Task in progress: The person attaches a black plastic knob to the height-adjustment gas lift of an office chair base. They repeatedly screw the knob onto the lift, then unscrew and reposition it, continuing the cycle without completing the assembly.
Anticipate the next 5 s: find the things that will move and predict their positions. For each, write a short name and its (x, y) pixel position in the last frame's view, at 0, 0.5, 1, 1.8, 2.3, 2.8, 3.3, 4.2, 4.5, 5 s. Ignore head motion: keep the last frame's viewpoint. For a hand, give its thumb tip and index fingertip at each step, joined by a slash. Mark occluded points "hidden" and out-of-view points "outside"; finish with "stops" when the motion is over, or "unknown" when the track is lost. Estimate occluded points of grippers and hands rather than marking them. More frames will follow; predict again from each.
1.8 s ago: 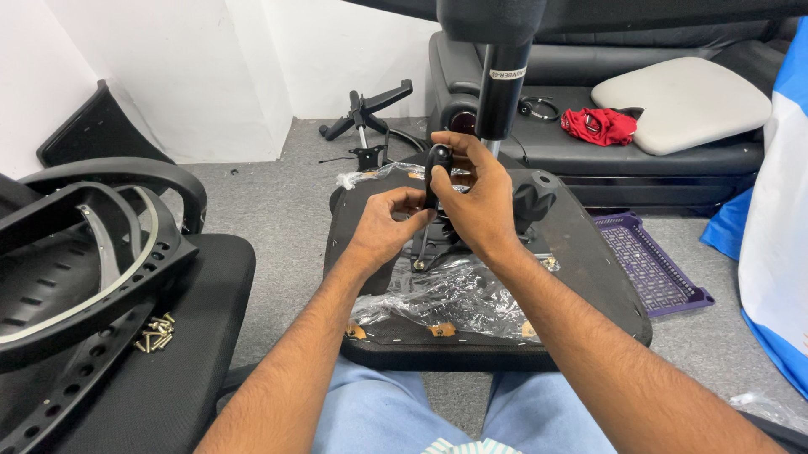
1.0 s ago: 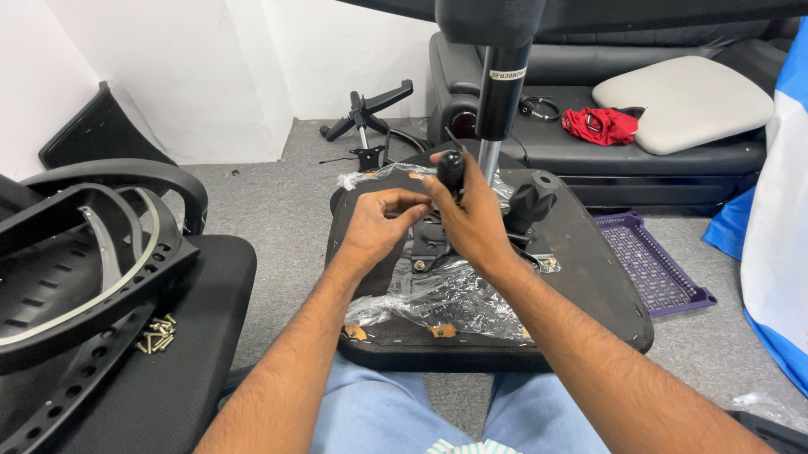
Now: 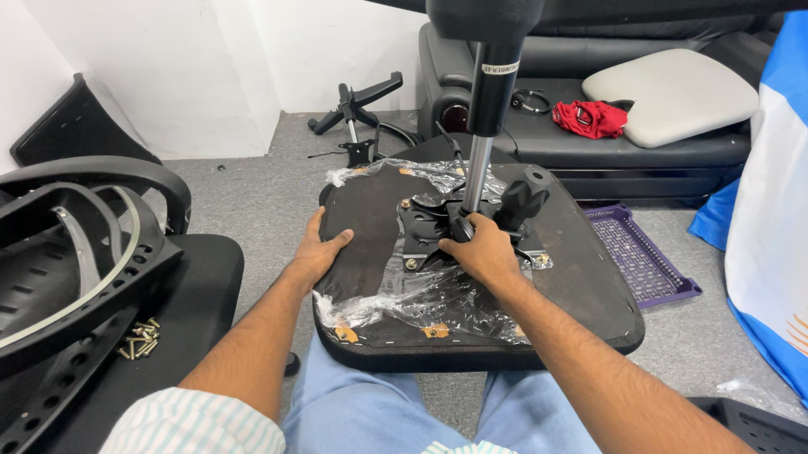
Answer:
black-handled screwdriver: (461, 228) (455, 229) (458, 233) (469, 227) (480, 225) (489, 222) (488, 226) (496, 217) (503, 212) (491, 210)
black office chair seat with gas lift and base: (477, 256) (481, 253) (487, 255) (487, 257) (478, 253) (474, 255) (462, 265) (466, 260) (476, 261) (474, 259)
left hand: (350, 234)/(318, 210) (353, 235)/(340, 224) (354, 244)/(343, 237) (364, 259)/(325, 256) (351, 210)/(315, 215) (353, 230)/(314, 226) (352, 266)/(297, 270) (333, 241)/(318, 246) (359, 276)/(327, 280) (371, 316)/(329, 325)
right hand: (442, 246)/(463, 228) (434, 244)/(464, 229) (441, 249)/(472, 227) (455, 247)/(479, 225) (454, 241)/(486, 243) (467, 242)/(498, 246) (471, 252)/(493, 243) (486, 237)/(496, 228) (500, 234)/(508, 224) (495, 233)/(498, 222)

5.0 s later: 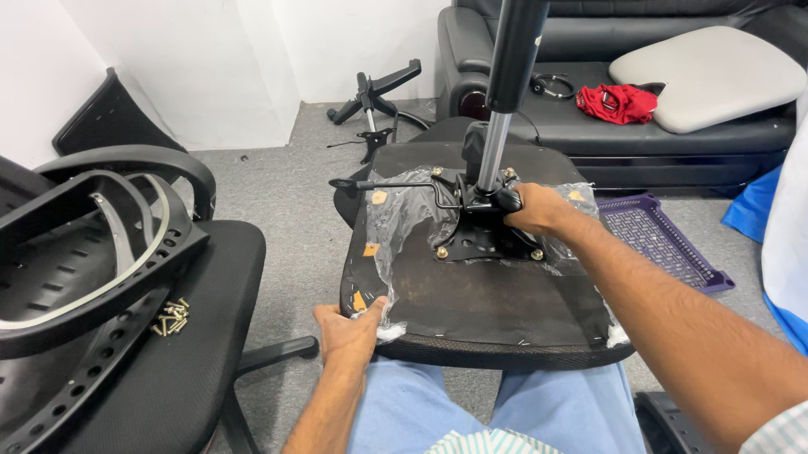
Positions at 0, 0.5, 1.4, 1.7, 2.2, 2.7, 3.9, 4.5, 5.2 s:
black-handled screwdriver: (506, 199) (496, 185) (461, 157) (455, 162) (440, 166) (450, 163) (439, 170) (445, 171) (454, 170)
left hand: (385, 300)/(345, 309) (388, 254)/(378, 235) (438, 257)/(434, 241) (436, 247)/(436, 237) (436, 245)/(435, 240) (441, 249)/(436, 242) (442, 247)/(439, 241) (451, 244)/(448, 241) (454, 240)/(455, 241)
right hand: (510, 222)/(513, 211) (485, 206)/(499, 178) (450, 171)/(458, 112) (444, 177)/(451, 121) (436, 170)/(428, 116) (427, 172)/(453, 122) (439, 169)/(436, 130) (443, 181)/(445, 134) (445, 181)/(455, 134)

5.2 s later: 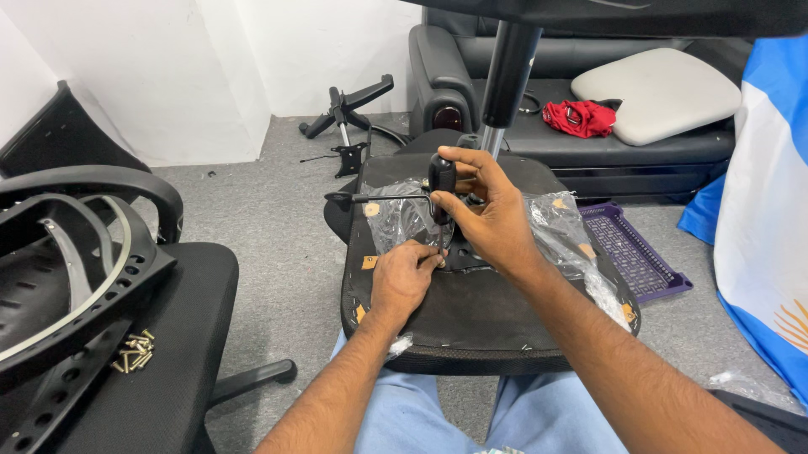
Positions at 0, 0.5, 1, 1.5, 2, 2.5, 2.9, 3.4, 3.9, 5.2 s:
black-handled screwdriver: (442, 188) (438, 190) (448, 191) (503, 192) (514, 191) (522, 185) (512, 184) stops
left hand: (441, 256)/(442, 256) (443, 256)/(445, 254) (450, 256)/(455, 255) (483, 262)/(486, 259) (485, 261)/(486, 261) (482, 260)/(482, 256) stops
right hand: (434, 199)/(442, 153) (431, 202)/(440, 154) (439, 200)/(450, 155) (495, 200)/(513, 152) (513, 202)/(521, 155) (500, 195)/(529, 144) (509, 182)/(509, 145) (501, 188)/(509, 139) (505, 187)/(508, 148) (510, 188)/(506, 147)

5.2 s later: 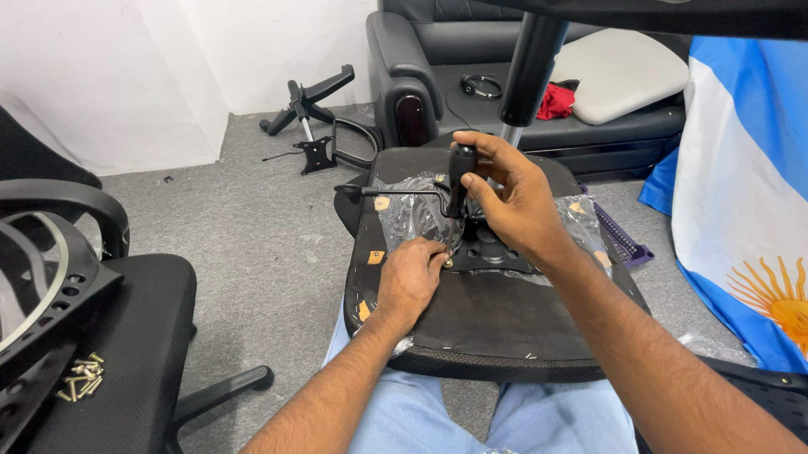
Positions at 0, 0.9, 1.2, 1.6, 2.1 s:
left hand: (445, 254)/(443, 251) (448, 257)/(443, 251) (463, 237)/(449, 208) (472, 177)/(462, 157) (467, 196)/(448, 179)
right hand: (462, 180)/(455, 136) (442, 177)/(463, 148) (456, 170)/(468, 140) (464, 164)/(474, 139) (437, 166)/(461, 143)

